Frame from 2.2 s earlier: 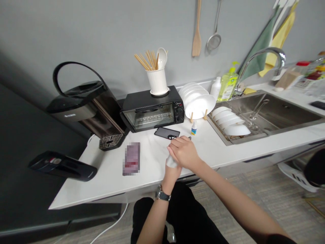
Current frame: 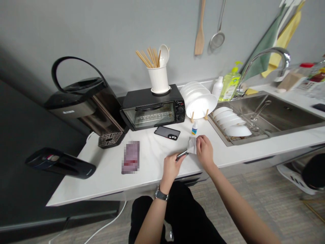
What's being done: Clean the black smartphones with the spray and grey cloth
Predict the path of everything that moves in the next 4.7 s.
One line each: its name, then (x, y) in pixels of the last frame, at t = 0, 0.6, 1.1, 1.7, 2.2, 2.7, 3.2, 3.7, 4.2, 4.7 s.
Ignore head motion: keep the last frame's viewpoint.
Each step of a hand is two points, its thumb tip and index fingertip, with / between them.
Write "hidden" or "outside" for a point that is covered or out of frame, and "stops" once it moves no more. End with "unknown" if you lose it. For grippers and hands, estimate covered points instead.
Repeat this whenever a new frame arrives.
black smartphone: (186, 152) (191, 151) (191, 154) (189, 152) (192, 148) (186, 152) (191, 147) (188, 151) (192, 147) (188, 151)
grey cloth: (192, 145) (183, 160) (186, 159) (196, 144) (176, 159) (190, 144) stops
left hand: (185, 156)/(185, 157) (181, 160)/(186, 160) (182, 160)/(187, 160) (186, 157)/(188, 154) (179, 157)/(182, 161) (185, 155)/(182, 162) (178, 158)/(181, 160) (186, 156)/(186, 156) (178, 159)/(181, 161) (185, 156)/(186, 157)
right hand: (198, 139)/(194, 142) (189, 152)/(185, 150) (190, 153)/(185, 148) (200, 138)/(195, 141) (178, 153)/(174, 153) (195, 137)/(190, 140) (173, 155)/(169, 156) (199, 135)/(193, 137) (174, 157)/(169, 155) (198, 137)/(193, 140)

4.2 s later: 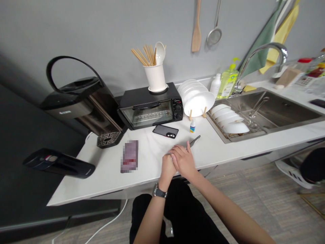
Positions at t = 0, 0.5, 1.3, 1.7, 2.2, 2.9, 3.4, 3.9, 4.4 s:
grey cloth: (190, 141) (190, 141) (192, 139) (174, 156) (191, 141) (175, 158) (191, 141) (174, 158) (194, 141)
left hand: (176, 157)/(180, 159) (183, 154)/(184, 155) (183, 154)/(184, 156) (178, 155)/(180, 159) (184, 155)/(185, 153) (177, 156)/(181, 159) (184, 155)/(186, 152) (176, 156)/(180, 159) (184, 154)/(185, 154)
right hand: (171, 155)/(167, 154) (195, 135)/(190, 138) (195, 135)/(191, 138) (177, 150)/(173, 151) (195, 136)/(190, 138) (175, 154)/(172, 152) (194, 136)/(190, 139) (174, 154)/(170, 153) (197, 135)/(193, 140)

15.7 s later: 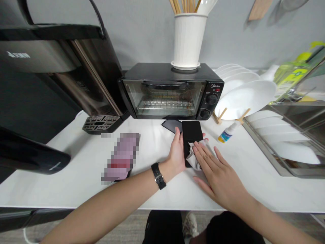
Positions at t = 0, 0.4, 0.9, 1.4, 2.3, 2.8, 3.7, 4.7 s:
black smartphone: (193, 140) (198, 154) (193, 142) (198, 153) (197, 151) hidden hidden hidden
grey cloth: (195, 156) (197, 133) (194, 161) (200, 137) (202, 145) (189, 144) (205, 134) (205, 146)
left hand: (179, 127)/(196, 127) (187, 130)/(198, 128) (183, 128)/(202, 131) (192, 132)/(206, 132) (190, 133)/(206, 133) unknown
right hand: (194, 176)/(193, 150) (192, 145)/(196, 121) (190, 188)/(189, 157) (194, 151)/(201, 124) (196, 163)/(202, 135) (183, 168)/(187, 135) (194, 147)/(205, 121) (194, 163)/(209, 133)

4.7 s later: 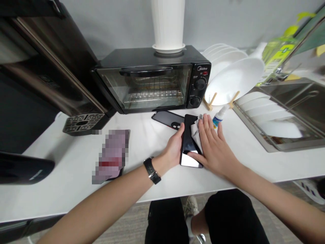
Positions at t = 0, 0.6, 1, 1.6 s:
black smartphone: hidden (190, 135) (191, 140) (189, 143)
grey cloth: (197, 134) (185, 154) (199, 136) (185, 133)
right hand: (187, 152)/(199, 120) (173, 199)/(182, 154) (186, 157)/(199, 126) (173, 163)/(181, 125)

